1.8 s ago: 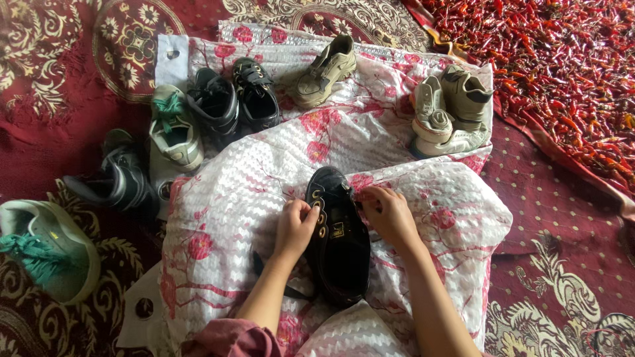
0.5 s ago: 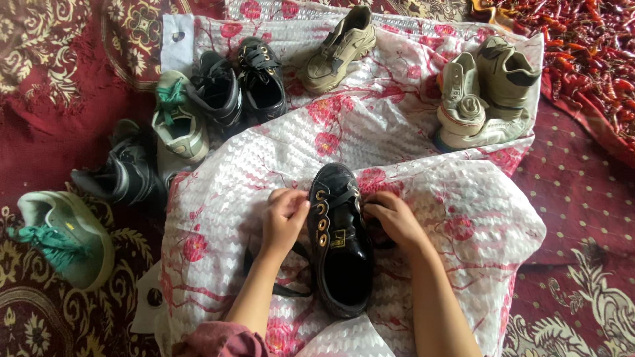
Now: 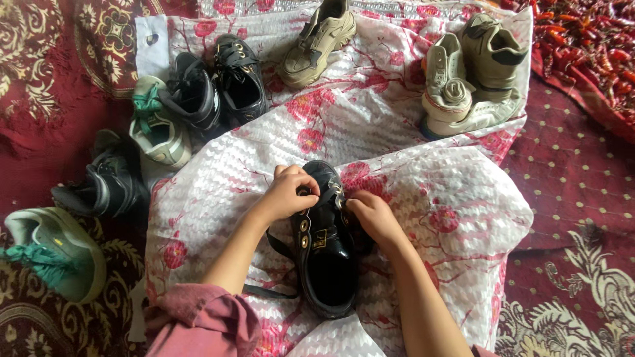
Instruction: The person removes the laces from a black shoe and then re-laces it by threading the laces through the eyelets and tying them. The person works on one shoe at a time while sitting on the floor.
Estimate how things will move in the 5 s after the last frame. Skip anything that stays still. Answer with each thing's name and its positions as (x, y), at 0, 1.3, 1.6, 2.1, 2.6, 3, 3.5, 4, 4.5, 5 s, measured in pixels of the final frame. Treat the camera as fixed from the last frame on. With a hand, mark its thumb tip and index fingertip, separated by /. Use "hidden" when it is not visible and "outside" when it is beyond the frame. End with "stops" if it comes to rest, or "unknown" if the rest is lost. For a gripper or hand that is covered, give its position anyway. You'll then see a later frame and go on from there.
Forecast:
black shoe with gold eyelets: (326, 240) (328, 240) (330, 240) (329, 241) (327, 239) (327, 237) (331, 239) (331, 253) (334, 246) (334, 246)
flat black shoelace: (322, 196) (326, 196) (329, 197) (328, 200) (324, 198) (322, 197) (326, 196) (358, 207) (360, 231) (344, 224)
left hand: (314, 200)/(314, 194) (314, 197)/(318, 194) (321, 199)/(322, 196) (327, 198)/(326, 195) (313, 203)/(306, 192) (300, 207)/(292, 216) (291, 204)/(288, 212) (298, 212)/(299, 213) (317, 239)/(310, 221) (314, 233)/(318, 241)
right hand: (348, 201)/(347, 207) (357, 205)/(348, 200) (354, 213)/(348, 199) (351, 205)/(350, 208) (359, 205)/(354, 204) (361, 205)/(356, 198) (376, 195)/(376, 193) (442, 214)/(421, 201) (372, 230)/(364, 212) (361, 235)/(385, 245)

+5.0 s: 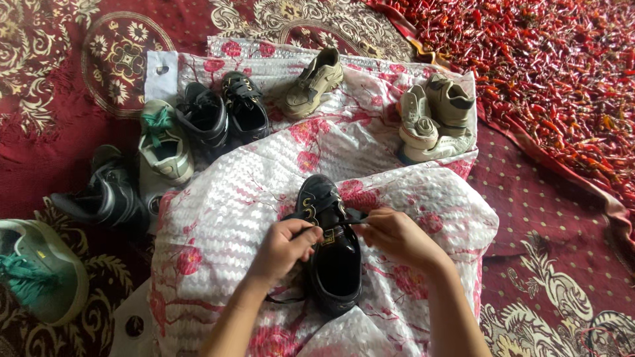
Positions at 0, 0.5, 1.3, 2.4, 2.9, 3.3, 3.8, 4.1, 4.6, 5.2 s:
flat black shoelace: (342, 222) (337, 224) (331, 211) (325, 206) (327, 206) (303, 217) (284, 250) (273, 276) (272, 261) (284, 278)
left hand: (319, 230)/(320, 239) (298, 229)/(300, 223) (313, 228)/(299, 225) (317, 236)/(309, 221) (305, 228)/(308, 228) (284, 230)/(290, 243) (269, 227)/(269, 253) (294, 236)/(295, 246) (280, 226)/(280, 248) (291, 234)/(282, 212)
right hand: (357, 229)/(375, 238) (378, 223)/(380, 235) (344, 219)/(345, 221) (322, 229)/(322, 223) (317, 229)/(313, 219) (282, 270)/(276, 258) (295, 251)/(290, 244) (280, 277)/(274, 263) (298, 253)/(293, 244) (313, 262)/(306, 256)

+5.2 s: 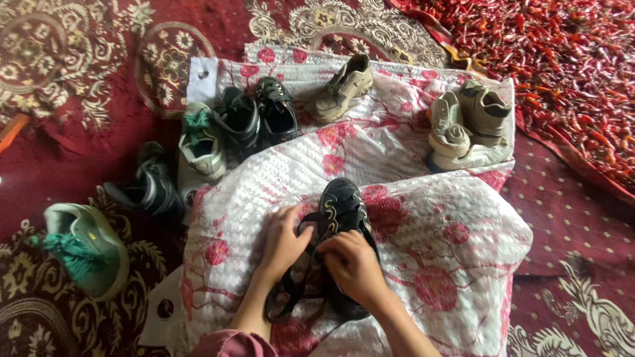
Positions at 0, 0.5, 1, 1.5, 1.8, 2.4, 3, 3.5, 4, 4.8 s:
flat black shoelace: (300, 270) (300, 258) (337, 222) (334, 203) (349, 222) (347, 213) (343, 209) (351, 211) (344, 209) (346, 210)
left hand: (308, 229)/(301, 207) (319, 218)/(325, 204) (335, 228)/(344, 205) (275, 194)/(272, 190) (336, 219)/(338, 195) (344, 216)/(345, 211) (336, 207)/(333, 206) (347, 215)/(346, 213) (345, 214)/(341, 212) (343, 212)/(341, 213)
right hand: (329, 256)/(322, 249) (336, 235)/(318, 230) (357, 224)/(345, 230) (390, 224)/(373, 223) (354, 239)/(350, 230) (360, 220)/(356, 212) (361, 221)/(358, 210) (363, 221)/(358, 212) stops

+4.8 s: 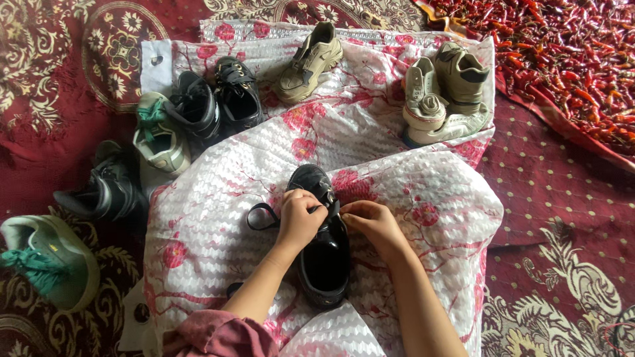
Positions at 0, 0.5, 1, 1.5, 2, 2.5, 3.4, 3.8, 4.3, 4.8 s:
flat black shoelace: (326, 206) (328, 213) (331, 210) (326, 206) (322, 204) (328, 205) (325, 203) (332, 209) (356, 207) (332, 207)
left hand: (324, 208)/(322, 209) (330, 220)/(326, 214) (331, 216)/(328, 215) (298, 199)/(295, 191) (303, 222)/(291, 230) (294, 221)/(288, 230) (301, 215)/(299, 228) (286, 215)/(280, 226) (311, 221)/(305, 231) (354, 228)/(342, 197)
right hand: (345, 217)/(342, 212) (345, 219)/(339, 214) (349, 209)/(341, 209) (381, 194)/(376, 192) (353, 212)/(353, 211) (393, 195)/(401, 204) (355, 206)/(355, 216) (370, 202)/(368, 207) (424, 196)/(395, 184) (354, 211)/(346, 216)

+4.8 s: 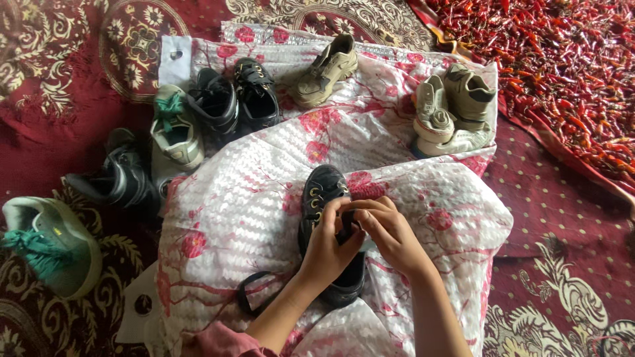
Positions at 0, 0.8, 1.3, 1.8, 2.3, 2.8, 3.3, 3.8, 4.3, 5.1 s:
flat black shoelace: (342, 211) (337, 218) (334, 211) (330, 208) (331, 207) (322, 214) (286, 245) (290, 261) (272, 269) (321, 226)
left hand: (364, 233)/(352, 202) (334, 228)/(337, 233) (326, 228)/(307, 232) (318, 229)/(311, 224) (310, 230)/(309, 227) (297, 223)/(292, 241) (286, 219)/(281, 241) (305, 235)/(303, 247) (298, 228)/(299, 214) (358, 185)/(355, 178)
right hand: (365, 216)/(354, 221) (353, 225)/(349, 217) (351, 223)/(345, 213) (331, 226)/(331, 220) (324, 230)/(324, 219) (285, 263)/(282, 252) (300, 245)/(296, 238) (313, 249)/(310, 239) (373, 213)/(371, 212) (344, 224)/(345, 211)

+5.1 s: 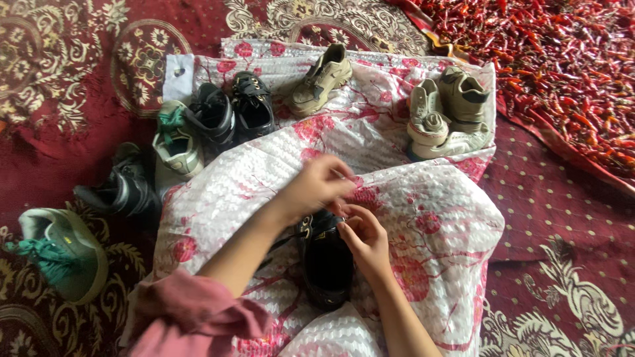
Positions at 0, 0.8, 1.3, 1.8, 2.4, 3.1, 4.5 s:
black shoe with gold eyelets: (325, 241) (325, 241) (325, 241) (325, 241) (325, 241) (338, 237) (334, 233)
flat black shoelace: (319, 226) (355, 224) (352, 216) (388, 216) (328, 199) (343, 210) (345, 214)
left hand: (351, 186)/(350, 179) (342, 175)/(348, 172) (331, 224)/(333, 216) (381, 213)/(371, 219) (289, 183)/(282, 188) (344, 207)/(341, 206) (340, 219)/(337, 207)
right hand: (343, 225)/(344, 212) (386, 218)/(380, 216) (437, 213)/(428, 226) (408, 215)/(396, 220) (378, 214)/(368, 209) (361, 222)/(361, 216) (386, 226)/(380, 214)

